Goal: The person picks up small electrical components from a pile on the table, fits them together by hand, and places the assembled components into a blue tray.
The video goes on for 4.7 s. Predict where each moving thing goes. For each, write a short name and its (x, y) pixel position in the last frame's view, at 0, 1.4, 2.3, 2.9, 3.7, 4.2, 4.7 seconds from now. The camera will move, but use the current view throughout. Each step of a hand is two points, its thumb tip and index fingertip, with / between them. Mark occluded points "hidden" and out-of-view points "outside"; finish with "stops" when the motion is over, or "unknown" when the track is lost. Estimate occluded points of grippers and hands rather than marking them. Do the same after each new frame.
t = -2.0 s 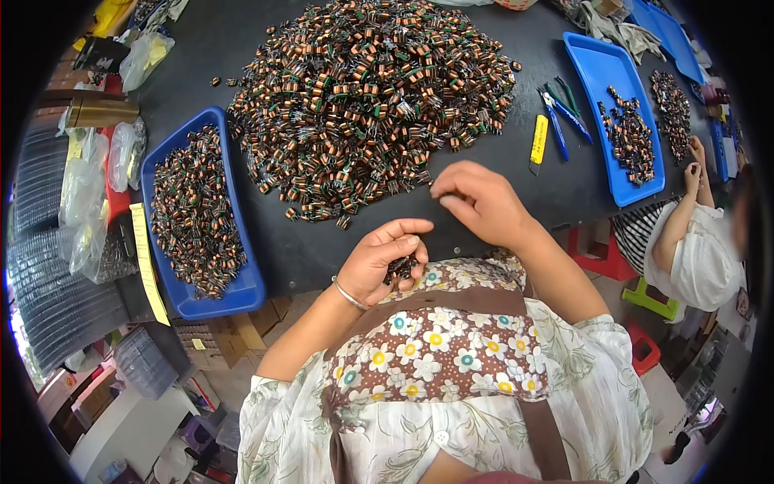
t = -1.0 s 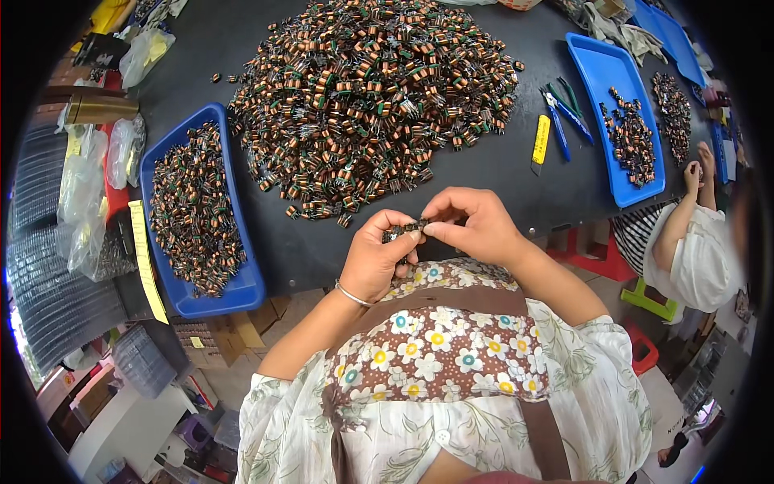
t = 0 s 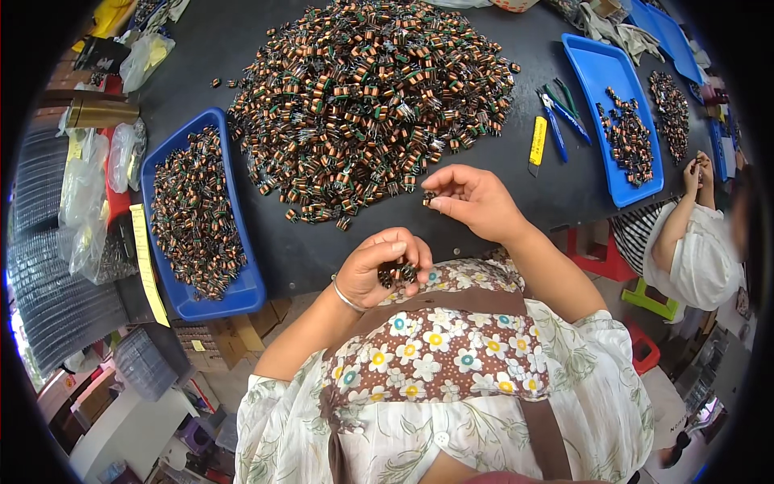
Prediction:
bunch of small copper coils: hidden hidden hidden (447, 248) (429, 237) (427, 239) (419, 240)
left hand: (403, 243)/(410, 254) (112, 210)/(110, 189) (473, 227)/(474, 220) (450, 250)/(449, 236) (431, 239)/(432, 233) stops
right hand: (435, 202)/(426, 186) (559, 108)/(565, 105) (506, 232)/(494, 227) (492, 221)/(487, 212) (452, 230)/(451, 218) (499, 182)/(495, 171) (454, 232)/(455, 220)

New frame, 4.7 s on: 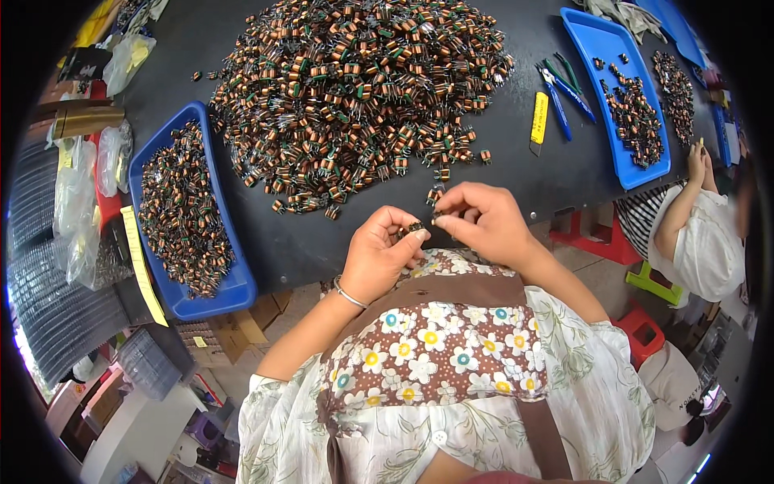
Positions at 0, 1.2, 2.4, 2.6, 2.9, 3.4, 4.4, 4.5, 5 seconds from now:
bunch of small copper coils: (405, 231) (402, 235) (402, 232) (402, 232) (403, 232) (402, 235) (409, 245) (409, 260) (401, 264)
small copper coil: (485, 156) (485, 156) (485, 156) (481, 170) (475, 189) (425, 231) hidden hidden hidden
small copper coil: hidden (469, 167) (469, 167) (465, 177) (460, 190) (449, 190) (439, 219) (439, 219) hidden
left hand: (422, 231)/(417, 224) (420, 236)/(416, 230) (420, 236)/(414, 225) (424, 235)/(417, 227) (420, 236)/(416, 228) (421, 238)/(418, 231) (420, 244)/(418, 244) (411, 242)/(418, 245) (407, 233)/(414, 254)
right hand: (445, 221)/(445, 208) (437, 207)/(429, 195) (434, 230)/(429, 222) (467, 186)/(461, 179) (476, 196)/(477, 184) (435, 232)/(436, 225) (441, 226)/(438, 210) (442, 227)/(439, 211) (469, 153)/(465, 137)

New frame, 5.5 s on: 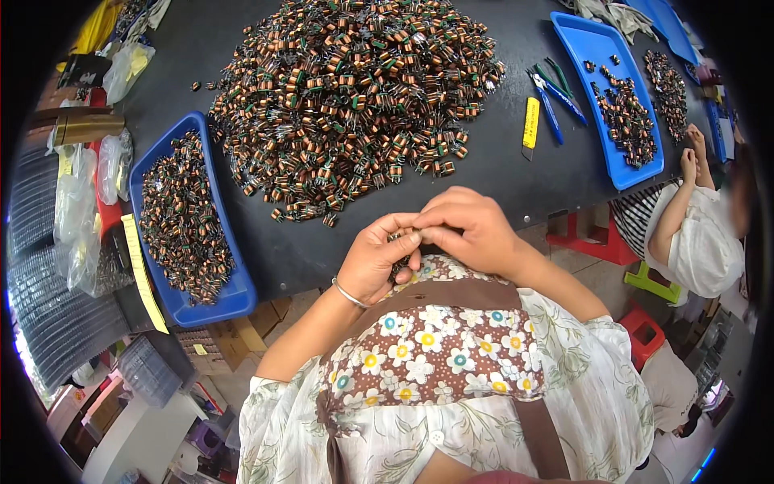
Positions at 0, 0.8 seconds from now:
bunch of small copper coils: (399, 259) (394, 236)

